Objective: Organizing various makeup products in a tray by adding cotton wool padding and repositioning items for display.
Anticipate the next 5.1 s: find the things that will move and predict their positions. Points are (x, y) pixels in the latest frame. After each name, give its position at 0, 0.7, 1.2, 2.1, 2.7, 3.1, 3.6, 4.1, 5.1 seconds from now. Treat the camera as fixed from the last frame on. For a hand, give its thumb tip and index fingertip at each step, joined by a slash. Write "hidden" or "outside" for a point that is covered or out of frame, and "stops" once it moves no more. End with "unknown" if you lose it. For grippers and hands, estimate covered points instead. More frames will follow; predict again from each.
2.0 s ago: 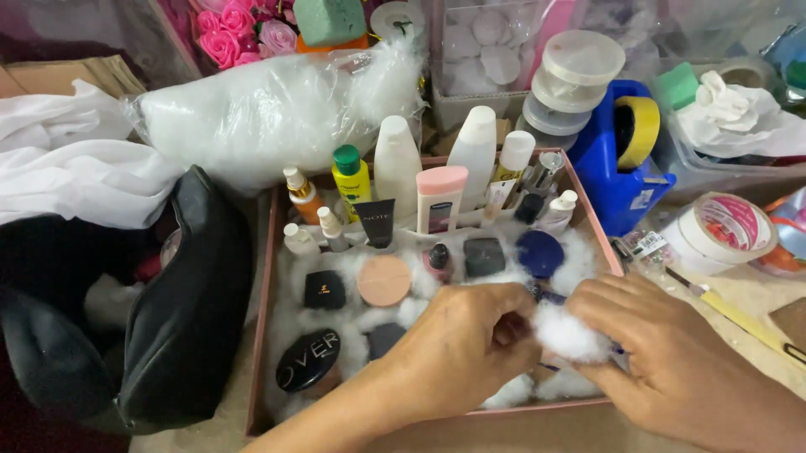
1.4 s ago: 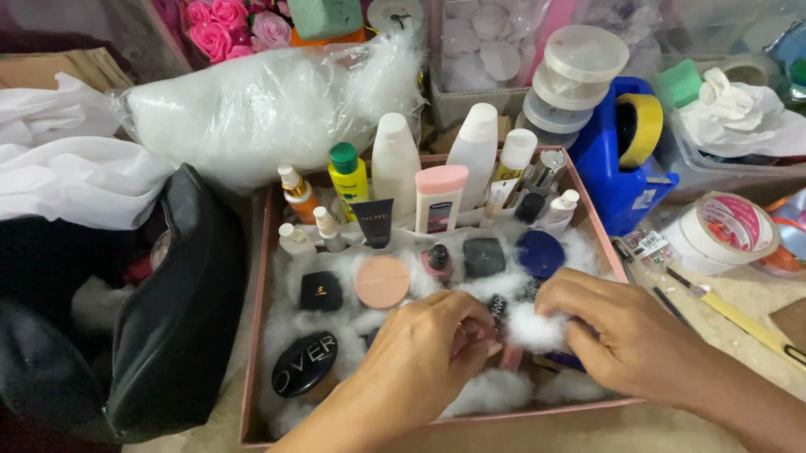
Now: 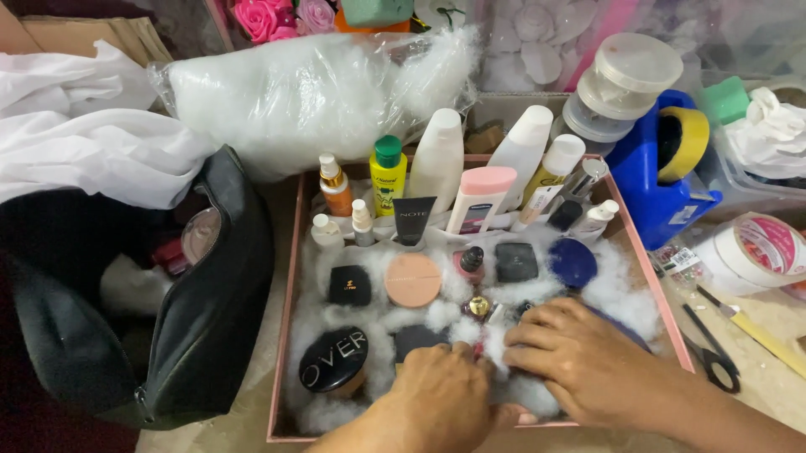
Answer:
small cotton wool tuft: (499, 340) (503, 320) (505, 315) (504, 313) (504, 320) (509, 328) (510, 318) (507, 314) (505, 325)
left hand: (527, 414)/(481, 372) (533, 420)/(477, 380) (523, 410)/(479, 383) (542, 434)/(490, 393) (505, 405)/(487, 393) (535, 408)/(494, 381) (512, 410)/(492, 392) (498, 398)/(490, 389) (497, 400)/(487, 397)
right hand: (533, 373)/(507, 364) (534, 345)/(522, 329) (548, 332)/(522, 327) (537, 325)/(526, 324) (533, 327)/(504, 316) (526, 325)/(522, 323) (559, 339)/(533, 329) (544, 319)/(532, 319) (533, 346)/(506, 319)

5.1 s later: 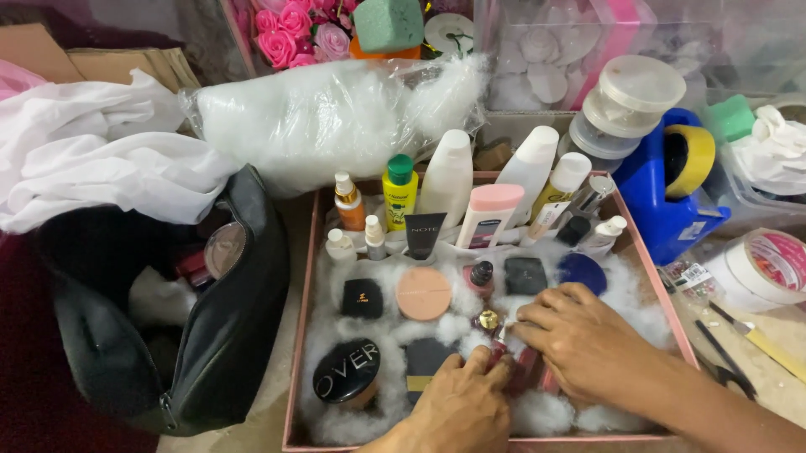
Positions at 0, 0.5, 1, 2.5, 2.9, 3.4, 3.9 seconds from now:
small cotton wool tuft: (513, 337) (518, 334) (517, 330) (521, 323) stops
left hand: (505, 412)/(496, 410) (505, 405)/(499, 392) (508, 410)/(507, 386) (443, 125)/(402, 15) (428, 119)/(404, 12) (402, 113)/(403, 42) (406, 105)/(404, 54)
right hand: (541, 359)/(513, 332) (540, 336)/(520, 322) (559, 327)/(525, 326) (434, 80)/(449, 90) (449, 97)/(434, 98) (437, 93)/(455, 94) (434, 86)/(457, 93)

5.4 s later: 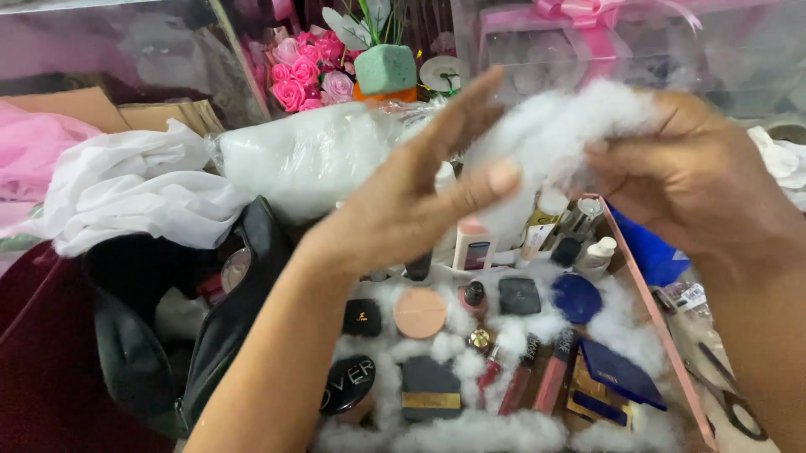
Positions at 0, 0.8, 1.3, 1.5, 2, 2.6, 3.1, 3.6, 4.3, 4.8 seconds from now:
large cotton wool wad: (548, 138) (345, 241) (217, 254) (223, 251) (241, 249) (241, 247) (291, 251) (336, 271) (349, 256) (323, 245)
left hand: (509, 173)/(497, 75) (352, 261)/(343, 267) (231, 267)/(231, 282) (233, 267)/(213, 293) (252, 267)/(220, 295) (255, 261)/(219, 289) (288, 284)/(274, 279) (343, 294)/(332, 224) (319, 289)/(331, 264) (301, 278)/(307, 248)
right hand: (581, 149)/(564, 126) (521, 265)/(503, 246) (336, 273)/(345, 282) (333, 272)/(348, 284) (381, 306)/(378, 290) (393, 285)/(395, 294) (402, 273)/(404, 279) (336, 286)/(340, 259) (456, 236)/(450, 247) (408, 302)/(398, 286)

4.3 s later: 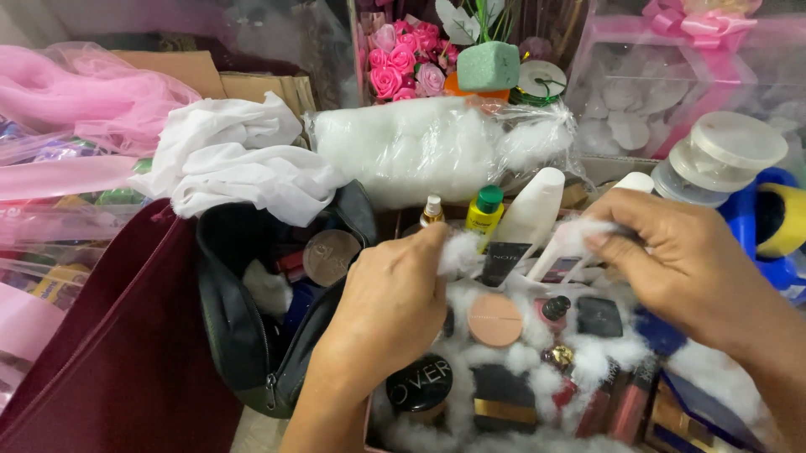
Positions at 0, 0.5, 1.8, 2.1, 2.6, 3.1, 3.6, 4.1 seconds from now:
large cotton wool wad: (458, 254) (441, 240) (444, 242) (443, 239) (518, 273) (544, 298) (478, 277) (464, 268)
left hand: (425, 284)/(437, 260) (414, 271)/(423, 241) (420, 272)/(435, 213) (443, 269)/(439, 212) (528, 318)/(513, 238) (540, 314)/(498, 316) (453, 300)/(460, 290) (449, 293)/(449, 281)
right hand: (579, 248)/(568, 259) (478, 306)/(473, 289) (481, 312)/(488, 305) (516, 259)/(495, 246) (539, 269)/(552, 275) (576, 289)/(568, 311) (646, 279)/(644, 271) (603, 302)/(585, 294)

